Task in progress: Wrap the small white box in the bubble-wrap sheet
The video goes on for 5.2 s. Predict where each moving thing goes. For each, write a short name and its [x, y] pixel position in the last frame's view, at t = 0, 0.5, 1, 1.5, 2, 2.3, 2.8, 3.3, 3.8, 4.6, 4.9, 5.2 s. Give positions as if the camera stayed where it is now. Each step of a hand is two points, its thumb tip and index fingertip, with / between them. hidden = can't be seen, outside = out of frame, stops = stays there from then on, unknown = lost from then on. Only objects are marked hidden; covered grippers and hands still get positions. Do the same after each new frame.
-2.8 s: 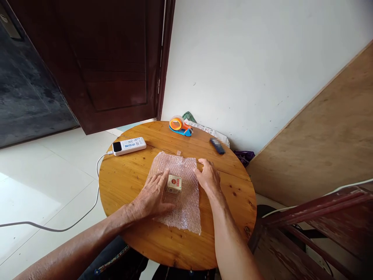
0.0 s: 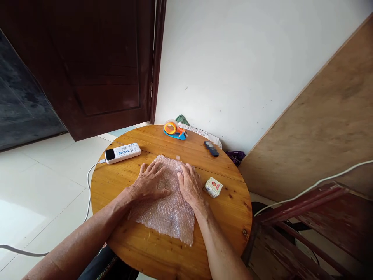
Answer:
small white box with red logo: [213, 187] [213, 187] [211, 187] [167, 193] [169, 192] [169, 193] [168, 195] [168, 195] [168, 195] hidden hidden hidden
pink bubble-wrap sheet: [167, 200] [165, 197] [166, 197] [166, 197] [167, 197] [168, 194] [172, 180] [173, 188] [173, 189] [166, 180] [165, 181] [163, 181]
left hand: [168, 192]/[165, 168] [172, 243]/[176, 216] [157, 239]/[162, 222] [155, 236]/[161, 219] [152, 226]/[155, 228] [155, 214]/[156, 221] [163, 186]/[165, 187] [164, 189]/[166, 192] [164, 191]/[171, 188] [169, 192]/[176, 194] [157, 186]/[159, 176] [147, 188]/[143, 182]
right hand: [181, 173]/[181, 166] [187, 169]/[185, 161] [208, 190]/[211, 178] [171, 201]/[168, 181] [174, 199]/[171, 182] [173, 199]/[171, 183] [177, 193]/[177, 181] [175, 188]/[177, 194] [181, 192]/[183, 195] [174, 203]/[167, 201] [170, 207]/[163, 196] [167, 203]/[163, 198]

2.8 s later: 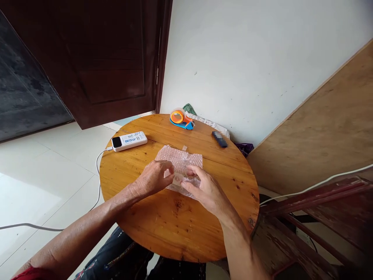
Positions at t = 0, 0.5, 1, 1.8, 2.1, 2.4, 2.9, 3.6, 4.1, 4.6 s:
pink bubble-wrap sheet: [179, 170] [180, 177] [179, 178] [173, 169] [172, 170] [170, 170] [172, 170] [187, 180] [187, 179] [182, 173]
left hand: [170, 175]/[172, 176] [172, 178]/[173, 180] [171, 179]/[178, 176] [176, 180]/[183, 183] [164, 175]/[166, 165] [154, 176]/[150, 170] [163, 177]/[162, 171] [176, 189]/[173, 192] [179, 189]/[177, 188] [182, 187]/[180, 188]
right hand: [184, 182]/[185, 170] [182, 177]/[185, 183] [188, 181]/[190, 184] [182, 191]/[175, 189] [177, 194]/[170, 184] [174, 191]/[171, 186] [174, 192]/[173, 187] [198, 195]/[203, 183] [197, 191]/[200, 178] [184, 179]/[188, 171]

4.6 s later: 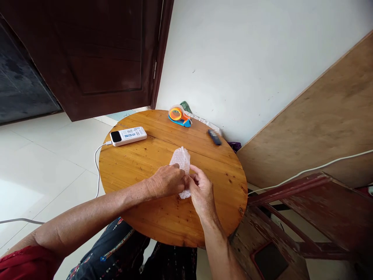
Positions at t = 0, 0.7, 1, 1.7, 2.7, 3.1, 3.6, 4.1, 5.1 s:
left hand: [183, 181]/[180, 182] [183, 184]/[184, 166] [176, 185]/[182, 167] [181, 186]/[180, 186] [176, 181]/[181, 178] [175, 181]/[181, 177] [174, 183]/[184, 171] [176, 183]/[186, 177] [176, 181]/[183, 181]
right hand: [185, 174]/[187, 166] [183, 190]/[182, 167] [184, 197]/[196, 178] [189, 181]/[185, 186] [196, 205]/[177, 188] [194, 168]/[181, 168] [186, 162]/[180, 163] [188, 158]/[190, 158] [183, 155]/[183, 151]

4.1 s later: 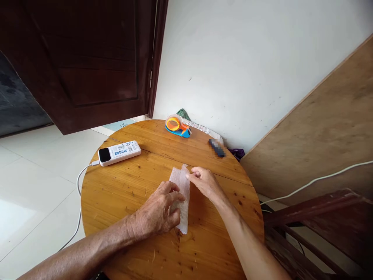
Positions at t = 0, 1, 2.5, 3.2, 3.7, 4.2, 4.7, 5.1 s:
pink bubble-wrap sheet: [181, 196] [179, 194] [174, 226] [177, 197] [177, 197] [178, 196] [176, 195] [175, 197]
left hand: [174, 210]/[186, 201] [174, 208]/[182, 208] [168, 221]/[176, 206] [172, 182]/[168, 190] [178, 194]/[175, 168] [181, 195]/[176, 168] [180, 190]/[179, 171] [179, 188]/[177, 187]
right hand: [187, 175]/[189, 174] [182, 172]/[181, 166] [178, 234]/[165, 230] [178, 195]/[181, 172] [182, 186]/[184, 170] [184, 175]/[185, 168] [182, 183]/[182, 172] [183, 187]/[178, 179]

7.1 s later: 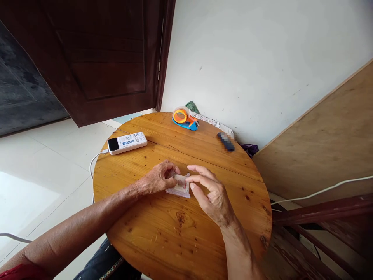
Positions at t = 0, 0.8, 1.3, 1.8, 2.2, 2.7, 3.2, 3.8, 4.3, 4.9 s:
small white box with red logo: [181, 187] [179, 186] [183, 191] [183, 194] [179, 206] [177, 212] [178, 206] [175, 201] [174, 197] [177, 191]
pink bubble-wrap sheet: [180, 187] [178, 184] [183, 186] [184, 185] [183, 193] [179, 199] [185, 190] [184, 190] [174, 198] [176, 181]
left hand: [175, 182]/[179, 175] [174, 180]/[177, 164] [177, 192]/[185, 165] [180, 195]/[185, 160] [180, 195]/[189, 166] [178, 185]/[189, 168] [172, 166]/[179, 159] [183, 176]/[175, 173] [165, 156]/[161, 159] [158, 159]/[158, 143]
right hand: [194, 183]/[186, 184] [189, 187]/[184, 184] [197, 174]/[193, 175] [199, 171]/[203, 159] [195, 167]/[198, 160] [193, 170]/[195, 174] [208, 164]/[204, 170] [200, 166]/[195, 168] [205, 164]/[202, 163] [202, 171]/[207, 161]

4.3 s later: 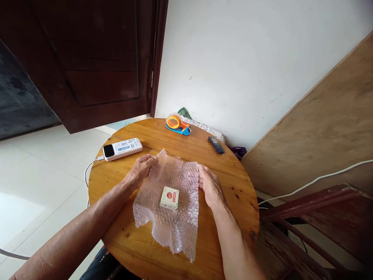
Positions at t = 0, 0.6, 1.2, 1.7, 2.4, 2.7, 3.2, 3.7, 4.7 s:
small white box with red logo: [170, 198] [172, 192] [172, 192] [172, 192] [176, 192] [214, 191] [217, 193] stops
pink bubble-wrap sheet: [169, 201] [171, 184] [171, 191] [168, 191] [164, 189] [165, 191] [168, 194] stops
left hand: [160, 160]/[156, 163] [153, 163]/[153, 147] [159, 182]/[171, 159] [164, 196]/[178, 162] [170, 206]/[181, 166] [169, 213]/[184, 175] [170, 226]/[188, 184] [170, 231]/[189, 189] [191, 263]/[190, 213]
right hand: [197, 166]/[195, 166] [195, 173]/[199, 163] [195, 173]/[200, 164] [189, 180]/[184, 171] [181, 199]/[177, 188] [214, 198]/[222, 186] [211, 195]/[210, 183] [187, 210]/[180, 185] [215, 196]/[220, 180]

